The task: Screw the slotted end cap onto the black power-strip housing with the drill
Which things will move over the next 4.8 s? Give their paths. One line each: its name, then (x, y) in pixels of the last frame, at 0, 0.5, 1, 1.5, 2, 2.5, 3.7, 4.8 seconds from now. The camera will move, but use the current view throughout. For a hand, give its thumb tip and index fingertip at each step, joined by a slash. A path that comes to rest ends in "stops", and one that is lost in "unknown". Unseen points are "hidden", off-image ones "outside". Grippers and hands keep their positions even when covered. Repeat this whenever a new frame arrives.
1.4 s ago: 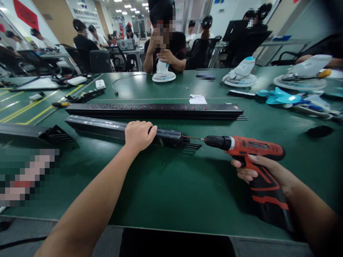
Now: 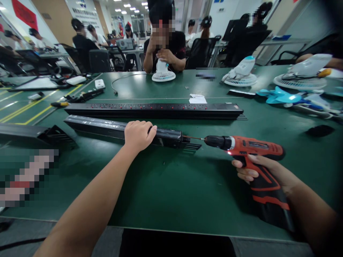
right hand: (249, 158)/(239, 160) (250, 158)/(236, 154) (250, 158)/(235, 154) (250, 158)/(236, 154) (250, 158)/(236, 156) (250, 158)/(236, 155) stops

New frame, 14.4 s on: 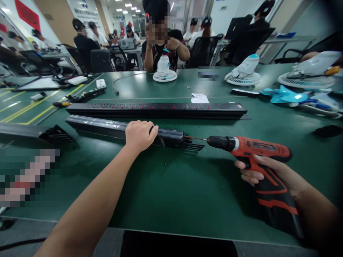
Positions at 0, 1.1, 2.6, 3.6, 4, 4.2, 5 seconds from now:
right hand: (254, 157)/(243, 160) (254, 158)/(236, 152) (254, 158)/(239, 157) (255, 158)/(237, 153) stops

